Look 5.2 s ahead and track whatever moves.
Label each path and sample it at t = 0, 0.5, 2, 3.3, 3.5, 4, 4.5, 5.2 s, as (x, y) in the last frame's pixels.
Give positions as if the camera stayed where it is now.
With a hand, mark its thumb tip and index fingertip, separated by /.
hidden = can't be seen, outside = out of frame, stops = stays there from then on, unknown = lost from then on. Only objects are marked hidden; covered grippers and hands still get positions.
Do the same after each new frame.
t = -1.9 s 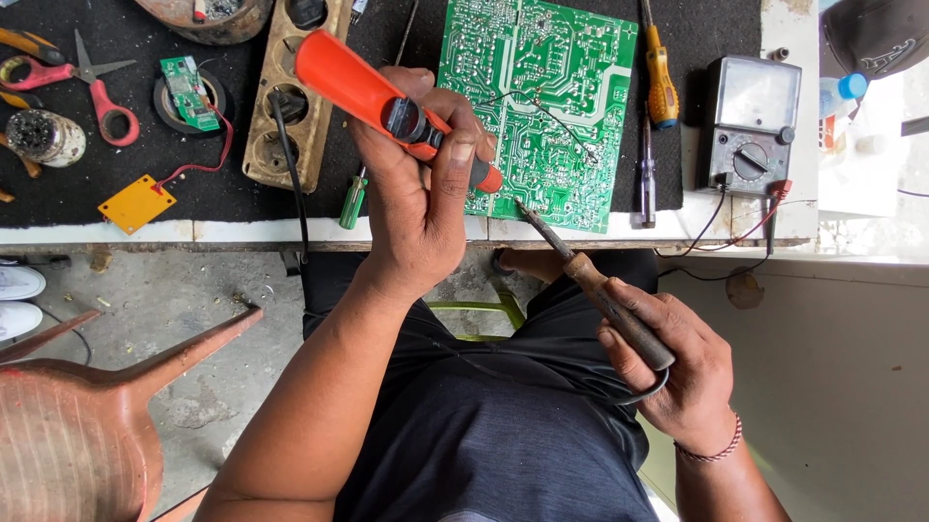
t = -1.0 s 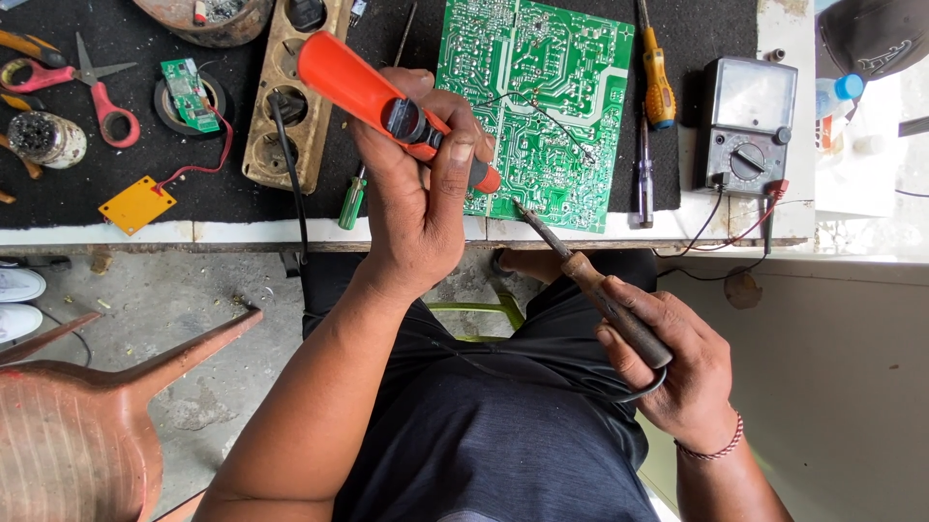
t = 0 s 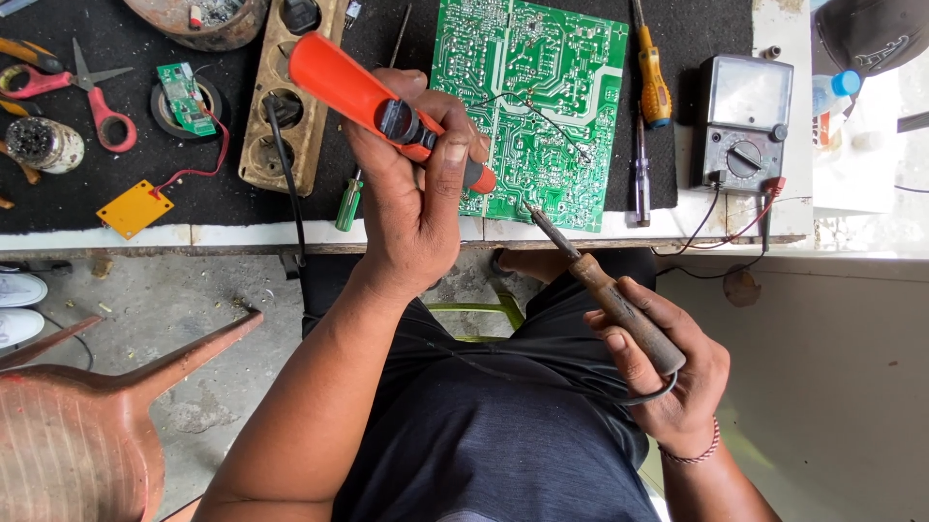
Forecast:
orange desoldering pump: (389, 116) (391, 117) (394, 118) (392, 123) (386, 124) (256, 123) (391, 277) (453, 215)
wooden-handled soldering iron: (601, 287) (593, 280) (558, 298) (631, 178) (610, 167) (601, 170) (600, 177) (590, 189)
left hand: (452, 143)/(424, 88) (454, 145)/(426, 90) (456, 143)/(428, 90) (454, 145)/(425, 94) (449, 147)/(419, 98) (331, 146)/(296, 93) (429, 261)/(431, 247) (473, 203)/(474, 199)
right hand: (614, 334)/(627, 282) (608, 325)/(620, 278) (555, 347)/(576, 300) (580, 245)/(608, 217) (554, 229)/(582, 209) (558, 232)/(574, 212) (565, 238)/(576, 214) (569, 250)/(580, 224)

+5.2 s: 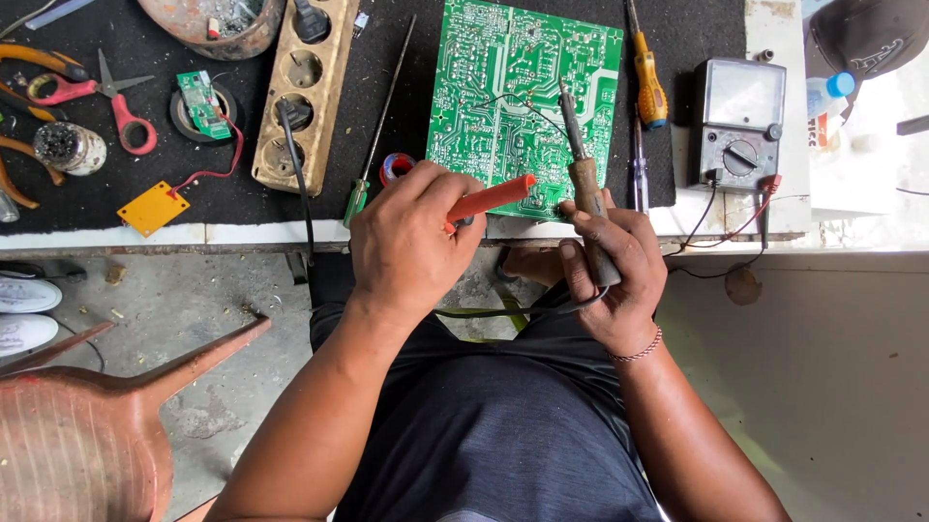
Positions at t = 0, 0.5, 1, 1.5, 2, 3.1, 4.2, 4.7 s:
orange desoldering pump: (454, 210) (461, 212) (464, 200) (450, 190) (455, 191) (457, 184) (460, 193) (466, 194)
wooden-handled soldering iron: (586, 184) (607, 219) (606, 271) (608, 271) (590, 277) (583, 277) (578, 281) (575, 282)
left hand: (474, 199)/(475, 195) (477, 208)/(476, 197) (481, 206)/(477, 192) (484, 193)/(465, 187) (483, 199)/(469, 191) (483, 192)/(470, 185) (492, 193)/(471, 199) (493, 194)/(471, 204)
right hand: (567, 244)/(577, 219) (610, 274)/(628, 225) (615, 324)/(632, 276) (617, 320)/(630, 274) (598, 322)/(608, 279) (590, 320)/(599, 275) (584, 331)/(594, 288) (580, 333)/(592, 291)

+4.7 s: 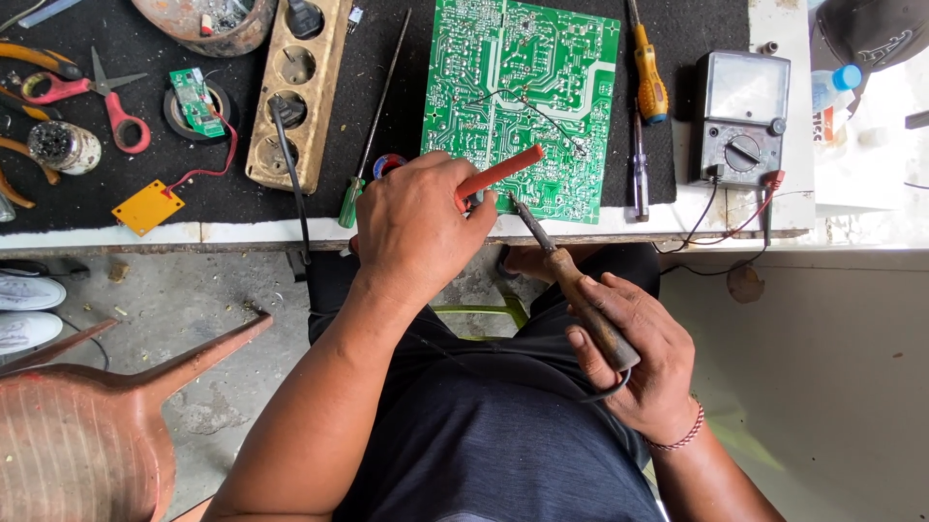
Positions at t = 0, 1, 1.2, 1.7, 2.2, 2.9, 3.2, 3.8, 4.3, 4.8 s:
orange desoldering pump: (462, 191) (466, 192) (467, 192) (475, 191) (476, 189) (478, 180) (468, 177) (461, 169) (436, 176) (415, 178)
wooden-handled soldering iron: (572, 280) (570, 280) (570, 280) (570, 280) (568, 280) (567, 282) (571, 280) (575, 279) (605, 270) (625, 273)
left hand: (489, 191)/(466, 201) (492, 190)/(476, 198) (493, 190)/(479, 196) (493, 194)/(473, 205) (494, 195)/(479, 199) (499, 190)/(482, 190) (497, 191)/(478, 177) (481, 180)/(468, 161) (481, 188)/(453, 156) (470, 197)/(419, 118)
right hand: (577, 332)/(589, 290) (575, 331)/(585, 291) (574, 333)/(585, 291) (572, 332)/(583, 290) (571, 334)/(581, 291) (570, 334)/(581, 292) (576, 334)/(587, 287) (577, 331)/(590, 283) (603, 325)/(623, 293) (633, 332)/(651, 286)

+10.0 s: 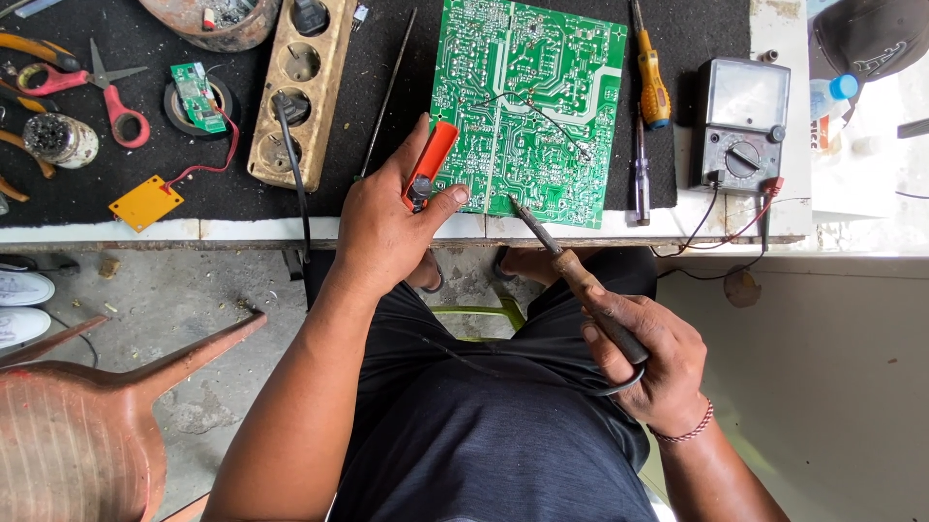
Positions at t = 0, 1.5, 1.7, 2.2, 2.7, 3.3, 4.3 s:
wooden-handled soldering iron: (578, 280) (590, 277) (585, 279) (585, 280) (578, 283) (564, 289) (552, 293)
right hand: (593, 324)/(594, 298) (604, 327)/(614, 282) (597, 331)/(609, 286) (594, 331)/(608, 289) (585, 338)/(600, 295) (564, 341)/(582, 290) (546, 350)/(570, 299)

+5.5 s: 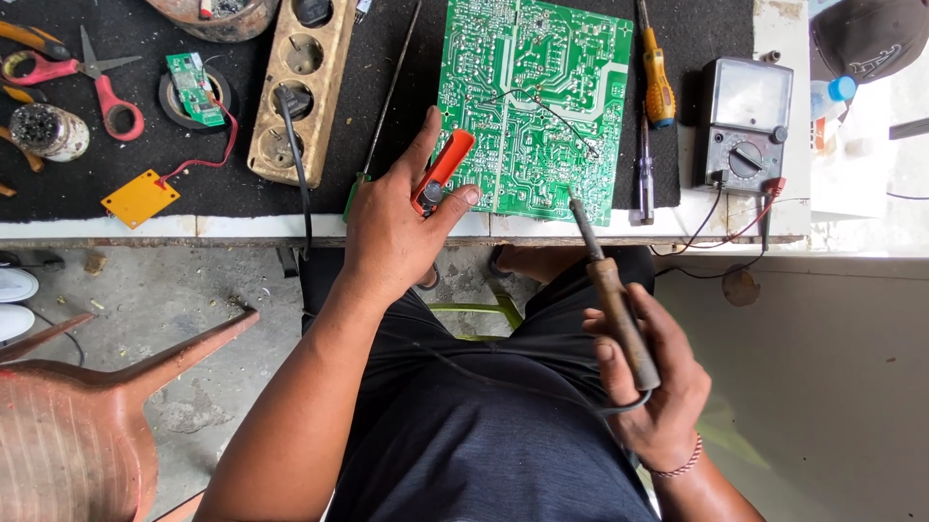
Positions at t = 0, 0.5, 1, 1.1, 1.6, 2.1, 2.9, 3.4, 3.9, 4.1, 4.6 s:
orange desoldering pump: (431, 186) (430, 183) (430, 185) (429, 183) (432, 183) (433, 184) (430, 185) (289, 133) (462, 65) (515, 63) (567, 95)
large green circuit board: (533, 107) (541, 107) (544, 107) (543, 107) (544, 108) (546, 108) (554, 106) stops
left hand: (476, 191)/(433, 108) (476, 188)/(431, 107) (476, 191)/(433, 109) (474, 190)/(432, 107) (477, 190)/(435, 108) (476, 190)/(433, 107) (476, 192)/(429, 108) (345, 187)/(333, 103) (516, 82)/(480, 21) (562, 82)/(533, 17) (597, 120)/(569, 37)
right hand: (607, 346)/(635, 289) (633, 348)/(653, 297) (624, 346)/(644, 296) (623, 346)/(645, 295) (613, 348)/(637, 299) stops

